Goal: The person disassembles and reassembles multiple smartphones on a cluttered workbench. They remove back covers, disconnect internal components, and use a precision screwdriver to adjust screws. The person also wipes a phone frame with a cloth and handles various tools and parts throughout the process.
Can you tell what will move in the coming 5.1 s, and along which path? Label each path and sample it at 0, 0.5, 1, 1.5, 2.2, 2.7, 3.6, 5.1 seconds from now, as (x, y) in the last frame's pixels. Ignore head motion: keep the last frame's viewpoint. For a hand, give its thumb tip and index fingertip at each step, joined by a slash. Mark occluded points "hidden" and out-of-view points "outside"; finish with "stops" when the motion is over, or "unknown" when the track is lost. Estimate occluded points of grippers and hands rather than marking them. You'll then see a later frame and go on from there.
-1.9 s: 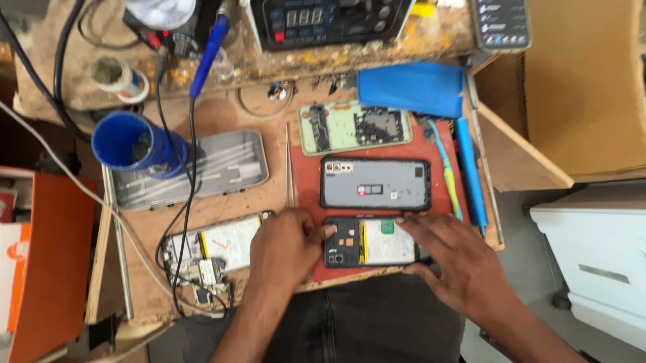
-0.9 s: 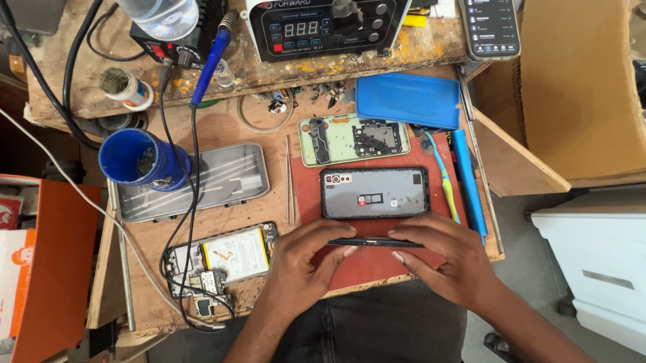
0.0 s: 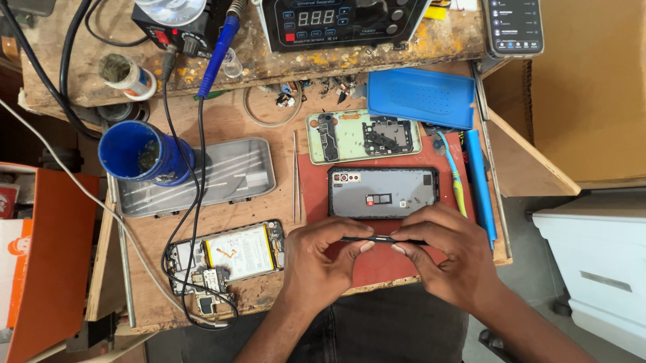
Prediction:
black phone with exposed battery and green sticker: (381, 239) (378, 237) (377, 240) (368, 238) (368, 238) (367, 242) (383, 242) (413, 266)
left hand: (367, 242)/(367, 231) (351, 239)/(361, 229) (327, 235)/(345, 230) (341, 236)/(347, 228) (343, 238)/(349, 229) (356, 244)/(359, 232) (357, 240)/(358, 232) (387, 262)/(380, 253)
right hand: (399, 249)/(399, 235) (397, 247)/(398, 239) (428, 247)/(418, 239) (405, 249)/(386, 237) (402, 251)/(387, 237) (403, 255)/(385, 238) (403, 258)/(402, 228) (439, 274)/(455, 247)

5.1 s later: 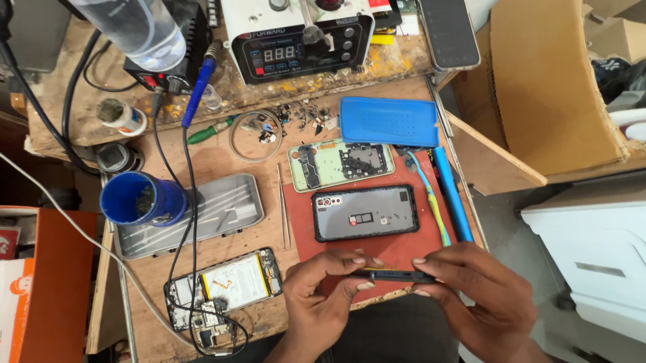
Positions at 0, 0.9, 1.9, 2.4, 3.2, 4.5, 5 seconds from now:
black phone with exposed battery and green sticker: (389, 274) (376, 272) (376, 270) (374, 268) (373, 270) (376, 279) (369, 277)
left hand: (366, 273)/(359, 264) (360, 281)/(348, 257) (342, 272)/(343, 264) (342, 271)/(343, 265) (343, 273)/(343, 265) (363, 278)/(366, 264) (341, 271)/(337, 260)
right hand: (413, 280)/(423, 254) (405, 277)/(408, 262) (411, 277)/(405, 258) (402, 275)/(404, 265) (399, 279)/(392, 269) (397, 284)/(400, 262) (383, 292)/(389, 260)

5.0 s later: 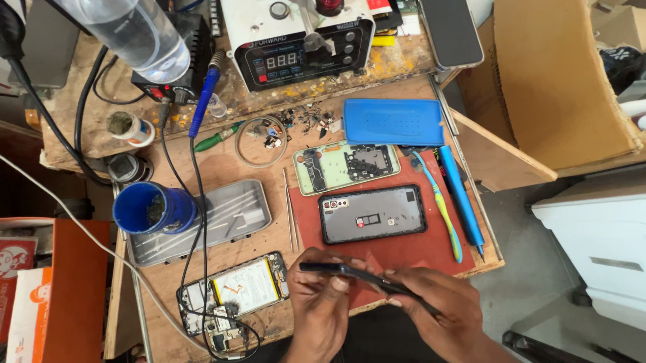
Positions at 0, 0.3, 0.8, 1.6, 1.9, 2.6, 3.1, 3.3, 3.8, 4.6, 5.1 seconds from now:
black phone with exposed battery and green sticker: (371, 280) (368, 281) (377, 266) (382, 268) (382, 265) (381, 266) (382, 274) (382, 274) (382, 274) (378, 266) (379, 268)
blue precision screwdriver: (461, 198) (461, 198) (461, 198) (452, 191) (512, 172) (469, 209) (453, 230) (451, 232) (452, 238) (435, 281) (416, 296)
left hand: (343, 276)/(338, 264) (344, 282)/(333, 268) (342, 295)/(348, 281) (351, 308)/(343, 289) (352, 306)/(345, 288) (356, 284)/(346, 261) (358, 270)/(356, 261) (358, 271)/(357, 262) (359, 272)/(356, 263) (349, 282)/(340, 277) (350, 284)/(340, 280)
right hand: (386, 295)/(391, 263) (403, 290)/(400, 266) (405, 280)/(399, 264) (447, 201)/(458, 179) (491, 179)/(505, 161) (456, 216)/(489, 183) (439, 237)/(472, 197) (437, 243)/(468, 200) (433, 250)/(467, 209) (423, 292)/(489, 265) (413, 307)/(456, 285)

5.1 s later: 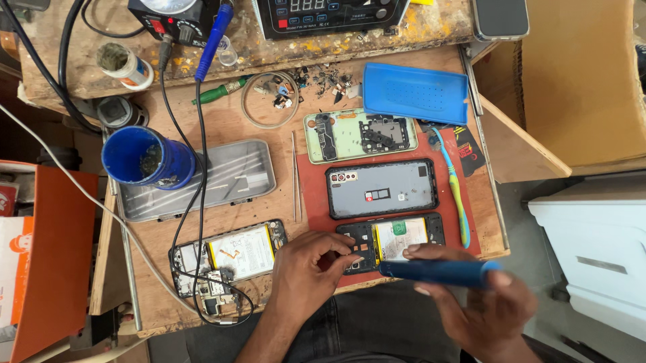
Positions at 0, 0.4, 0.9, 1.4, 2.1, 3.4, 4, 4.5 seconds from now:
blue precision screwdriver: (439, 272) (437, 286) (423, 302) (424, 297) (477, 263) (420, 286) (456, 276) (464, 282)
left hand: (356, 258)/(346, 253) (355, 256)/(345, 250) (352, 254)/(346, 247) (347, 253)/(343, 244) (371, 260)/(363, 252) (325, 240)/(325, 230) (360, 281)/(351, 276) (361, 278)/(351, 273)
right hand: (425, 284)/(483, 265) (425, 294)/(468, 285) (420, 293)/(418, 284) (419, 307)/(417, 280) (465, 260)/(570, 256) (414, 293)/(467, 281) (446, 277)/(527, 259) (455, 282)/(531, 262)

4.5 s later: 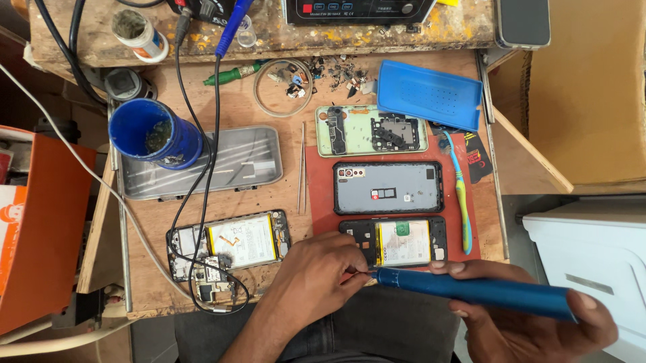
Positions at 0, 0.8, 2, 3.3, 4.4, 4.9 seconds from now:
blue precision screwdriver: (472, 290) (445, 280) (404, 315) (474, 236) (436, 241) (407, 245)
left hand: (365, 280)/(356, 273) (318, 265)/(342, 248) (397, 199)/(395, 201) (350, 242)/(342, 236) (342, 248)/(343, 241) (334, 228)/(328, 217)
right hand: (462, 290)/(543, 275) (438, 289)/(516, 276) (430, 349)/(395, 294) (452, 240)/(569, 232) (424, 251)/(502, 219) (403, 258)/(457, 230)

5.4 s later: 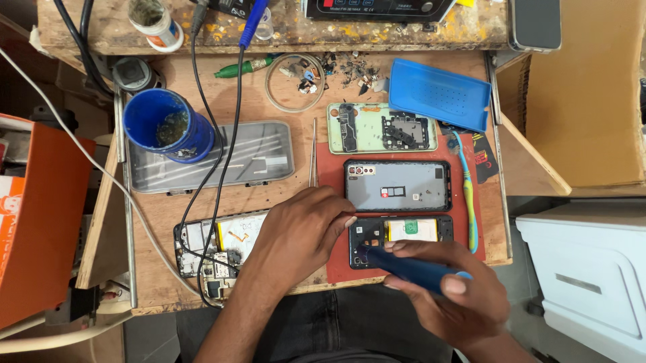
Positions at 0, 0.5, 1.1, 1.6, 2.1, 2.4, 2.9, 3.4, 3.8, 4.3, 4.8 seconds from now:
blue precision screwdriver: (416, 271) (409, 280) (394, 309) (420, 283) (554, 237) (541, 240) (525, 237) (488, 228) (475, 233) (400, 284) (440, 250)
left hand: (352, 221)/(349, 213) (359, 217)/(356, 211) (421, 200)/(412, 196) (403, 196)/(412, 185) (397, 195)/(391, 192) (395, 226)/(390, 220) (395, 225)/(391, 218) (388, 217)/(389, 198) (382, 199)/(383, 185) (415, 210)/(418, 200) (407, 185)/(415, 181)
right hand: (393, 274)/(434, 262) (395, 298)/(422, 256) (410, 351)/(383, 282) (434, 303)/(400, 265) (538, 236)/outside (518, 237)/(625, 241) (502, 237)/(622, 239) (473, 233)/(570, 218) (456, 238)/(536, 225) (404, 322)/(397, 256) (415, 253)/(473, 254)

